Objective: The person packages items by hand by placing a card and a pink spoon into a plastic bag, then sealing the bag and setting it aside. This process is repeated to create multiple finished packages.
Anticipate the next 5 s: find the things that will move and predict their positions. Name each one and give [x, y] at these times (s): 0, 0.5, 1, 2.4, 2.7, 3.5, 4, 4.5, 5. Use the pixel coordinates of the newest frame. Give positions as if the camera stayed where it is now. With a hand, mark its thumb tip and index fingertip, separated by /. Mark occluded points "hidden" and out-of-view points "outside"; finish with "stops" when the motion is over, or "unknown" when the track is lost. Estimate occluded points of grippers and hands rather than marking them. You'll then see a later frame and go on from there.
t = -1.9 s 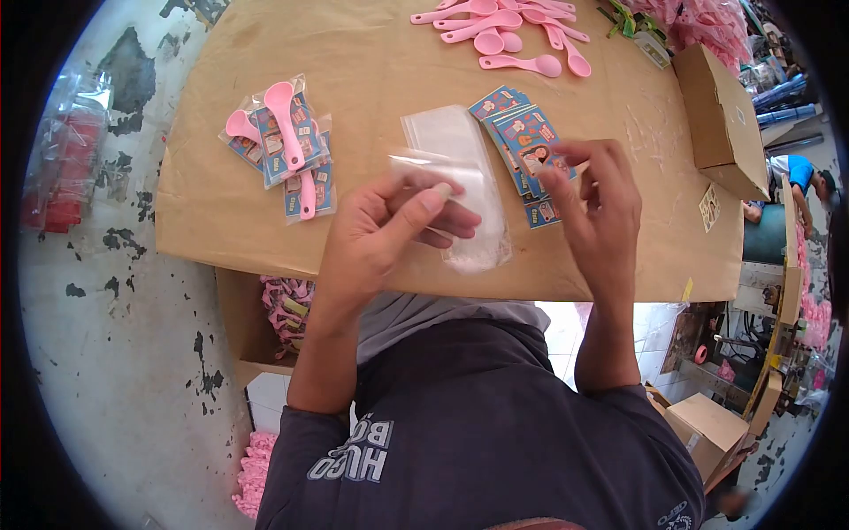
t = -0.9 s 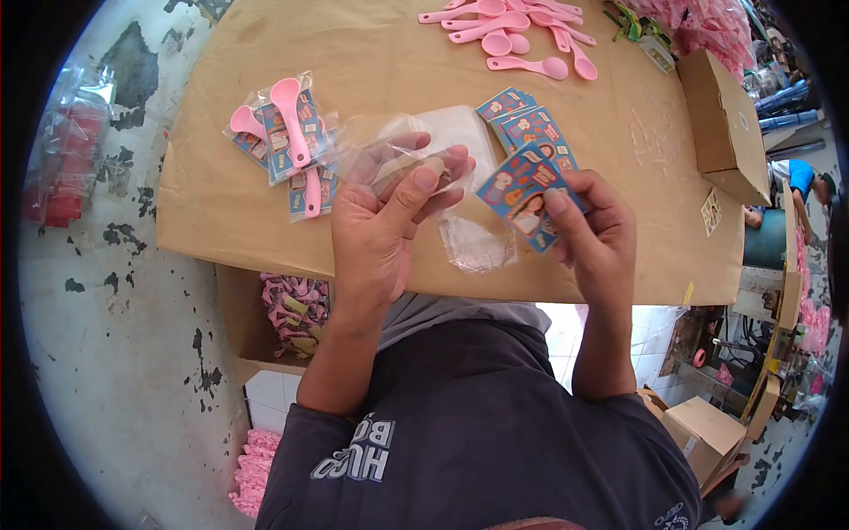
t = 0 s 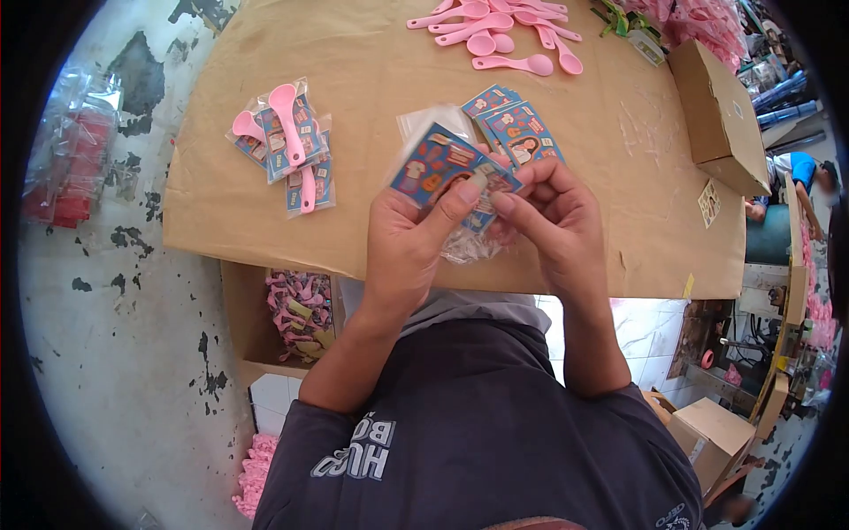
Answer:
clear plastic bag: [444, 179] [415, 151] [430, 140] [356, 202] [353, 207] [297, 168] [384, 165] [404, 155] [418, 173]
blue illustrated card: [451, 176] [429, 168] [450, 159] [328, 187] [330, 191] [283, 166] [351, 142] [397, 147] [403, 154]
pink plastic spoon: [517, 64] [517, 64] [517, 64] [517, 64] [502, 58] [494, 188] [382, 171] [390, 135] [404, 137]
left hand: [472, 183]/[477, 151] [463, 172]/[466, 126] [500, 181]/[496, 128] [289, 132]/[309, 104] [298, 145]/[315, 118] [232, 147]/[249, 111] [290, 117]/[322, 83] [363, 105]/[399, 78] [369, 87]/[438, 81]
right hand: [503, 193]/[509, 179] [519, 190]/[494, 163] [508, 181]/[511, 147] [529, 124]/[526, 108] [498, 63]/[478, 43] [538, 180]/[549, 164] [453, 191]/[456, 179] [445, 178]/[469, 130] [463, 167]/[433, 138]

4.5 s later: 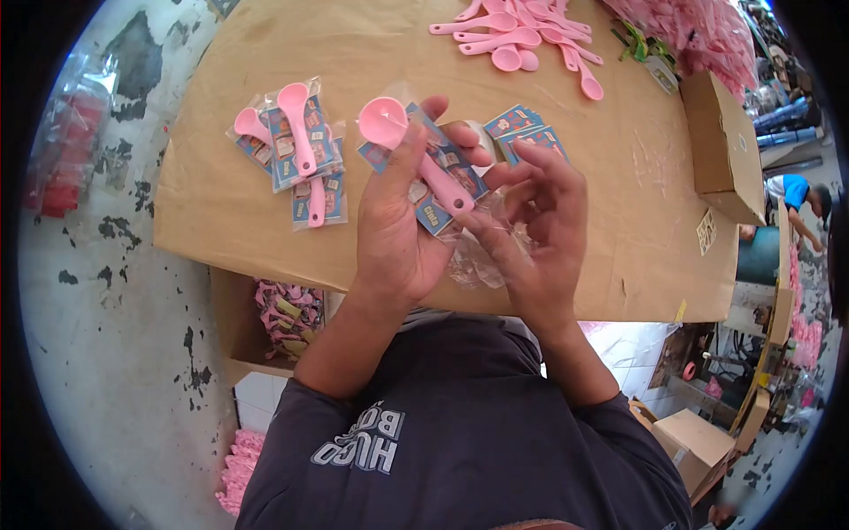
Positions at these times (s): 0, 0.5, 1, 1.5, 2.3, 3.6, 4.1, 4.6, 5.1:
clear plastic bag: [435, 183] [452, 204] [474, 208] [475, 230] [474, 244] [489, 220] [486, 227] [487, 237] [497, 213]
blue illustrated card: [427, 172] [436, 180] [470, 225] [474, 246] [469, 256] [488, 230] [483, 231] [487, 242] [497, 215]
pink plastic spoon: [418, 156] [432, 160] [483, 173] [483, 190] [481, 215] [497, 193] [496, 192] [494, 190] [383, 147]
left hand: [397, 124]/[434, 96] [406, 105]/[476, 105] [475, 180]/[494, 139] [488, 215]/[484, 133] [486, 227]/[486, 171] [474, 199]/[485, 176] [453, 189]/[457, 171] [440, 188]/[453, 178] [470, 211]/[460, 134]
right hand: [476, 211]/[504, 162] [494, 199]/[471, 170] [490, 213]/[534, 111] [524, 159]/[531, 129] [747, 212]/[742, 185] [541, 203]/[531, 192] [536, 189]/[524, 175] [549, 207]/[528, 200] [530, 204]/[564, 151]

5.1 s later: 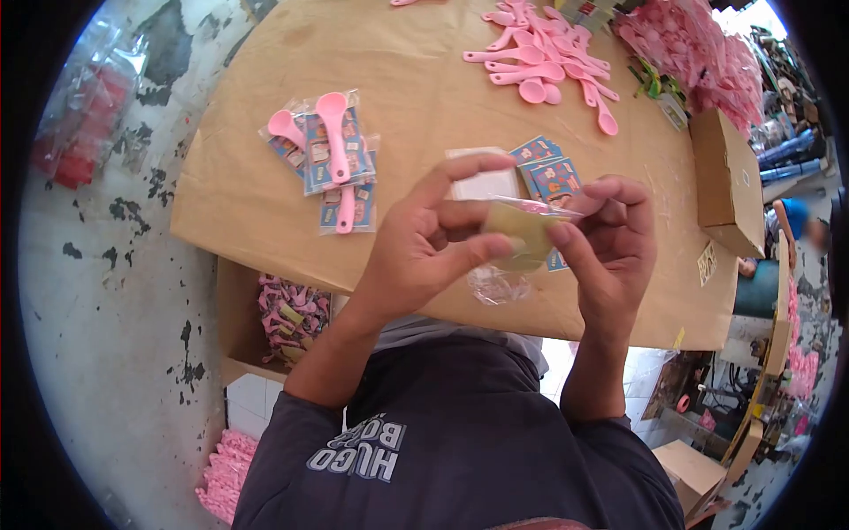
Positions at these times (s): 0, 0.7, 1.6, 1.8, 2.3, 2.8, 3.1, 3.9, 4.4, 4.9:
clear plastic bag: [520, 235] [320, 129] [305, 123] stops
blue illustrated card: [520, 236] [323, 132] [307, 125] stops
pink plastic spoon: [420, 164] [318, 124] [303, 119] stops
clear plastic bag: hidden [484, 208] [479, 218] [479, 220] [462, 239] [450, 220] [445, 221] [465, 173] [486, 172] [484, 152]
blue illustrated card: [553, 182] [553, 182] [553, 182] [553, 182] [553, 182] [570, 196] [585, 194] [543, 204] [520, 198] [502, 179]
left hand: [500, 229]/[495, 160] [312, 186]/[339, 155] [467, 253]/[471, 236] [479, 249]/[478, 233] [460, 246]/[482, 233] [458, 241]/[469, 223] [456, 227]/[470, 208] [479, 184]/[484, 160] [511, 202]/[513, 175] [522, 209]/[531, 183]
right hand: [553, 227]/[585, 182] [498, 263]/[506, 239] [519, 227]/[525, 221] [530, 228]/[536, 218] [566, 234]/[575, 208] [570, 202]/[589, 203] [582, 196]/[592, 202] [560, 226]/[552, 220] [556, 220]/[559, 208] [542, 192]/[540, 184]

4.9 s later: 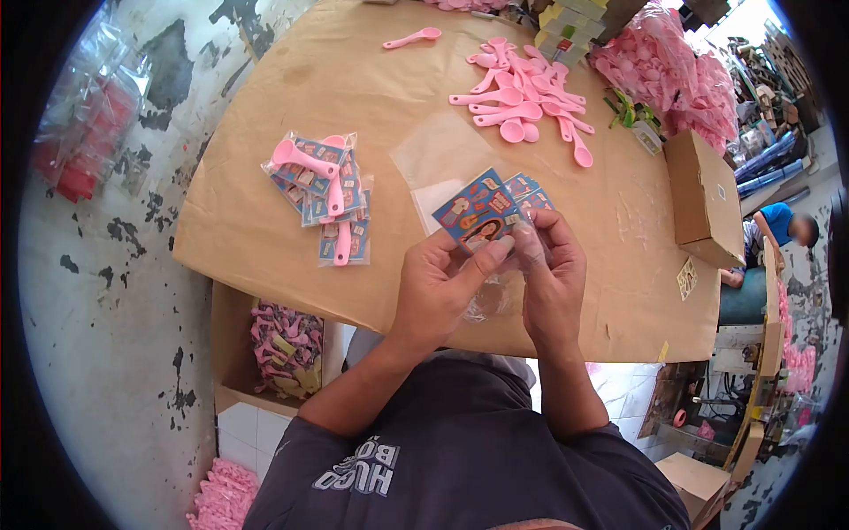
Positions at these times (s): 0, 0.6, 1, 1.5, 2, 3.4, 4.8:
clear plastic bag: [467, 192] [482, 246] [453, 226] [394, 228] [406, 229] [470, 233] [495, 236]
blue illustrated card: [483, 216] [471, 240] [450, 219] [382, 219] [393, 220] [455, 222] [493, 249]
pink plastic spoon: hidden hidden hidden hidden [488, 128] [452, 207] [485, 290]
left hand: [501, 241]/[509, 218] [457, 190]/[453, 125] [461, 191]/[467, 145] [368, 172]/[377, 149] [382, 173]/[392, 151] [429, 171]/[467, 155] [500, 222]/[502, 191]
right hand: [519, 226]/[517, 218] [496, 250]/[501, 251] [491, 243]/[513, 237] [537, 130]/[535, 120] [493, 129]/[485, 115] [496, 259]/[520, 234] [533, 233]/[560, 193]

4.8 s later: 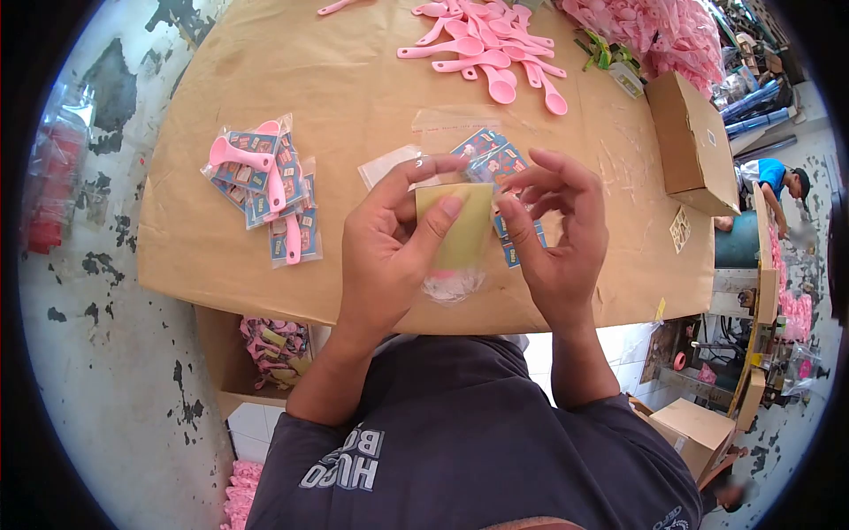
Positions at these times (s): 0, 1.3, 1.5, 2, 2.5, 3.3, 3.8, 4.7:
clear plastic bag: [454, 212] [479, 242] [488, 245] [487, 246] [488, 247] [492, 241] [497, 257] [344, 505]
blue illustrated card: [454, 227] [468, 266] [478, 268] [478, 269] [479, 265] [484, 265] [491, 277] hidden
pink plastic spoon: [448, 278] hidden hidden hidden hidden hidden hidden [375, 489]
left hand: [457, 195]/[457, 155] [476, 244]/[465, 165] [484, 251]/[488, 170] [489, 255]/[492, 172] [484, 261]/[481, 183] [488, 247]/[486, 168] [486, 271]/[505, 202] unknown
right hand: [501, 201]/[530, 150] [527, 190]/[530, 167] [523, 185]/[530, 164] [527, 191]/[533, 170] [614, 163]/[623, 153] [516, 181]/[527, 159] [645, 149]/[641, 137] [635, 185]/[629, 168]

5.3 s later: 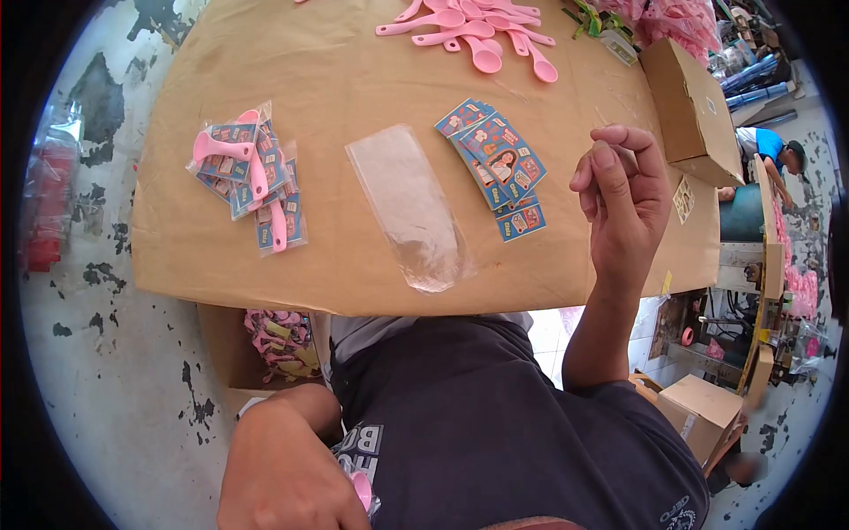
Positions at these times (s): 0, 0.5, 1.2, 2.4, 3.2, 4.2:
clear plastic bag: [356, 493] [358, 482] [372, 390] [444, 219] [258, 143] [227, 156]
blue illustrated card: hidden hidden hidden [444, 211] [263, 148] [235, 158]
pink plastic spoon: [361, 490] [364, 479] [381, 391] [434, 276] [247, 137] [221, 156]
right hand: [605, 144]/[597, 128] [590, 143]/[581, 128] [567, 159]/[554, 145] [503, 188]/[494, 190] [455, 207]/[466, 175] [459, 200]/[464, 190]

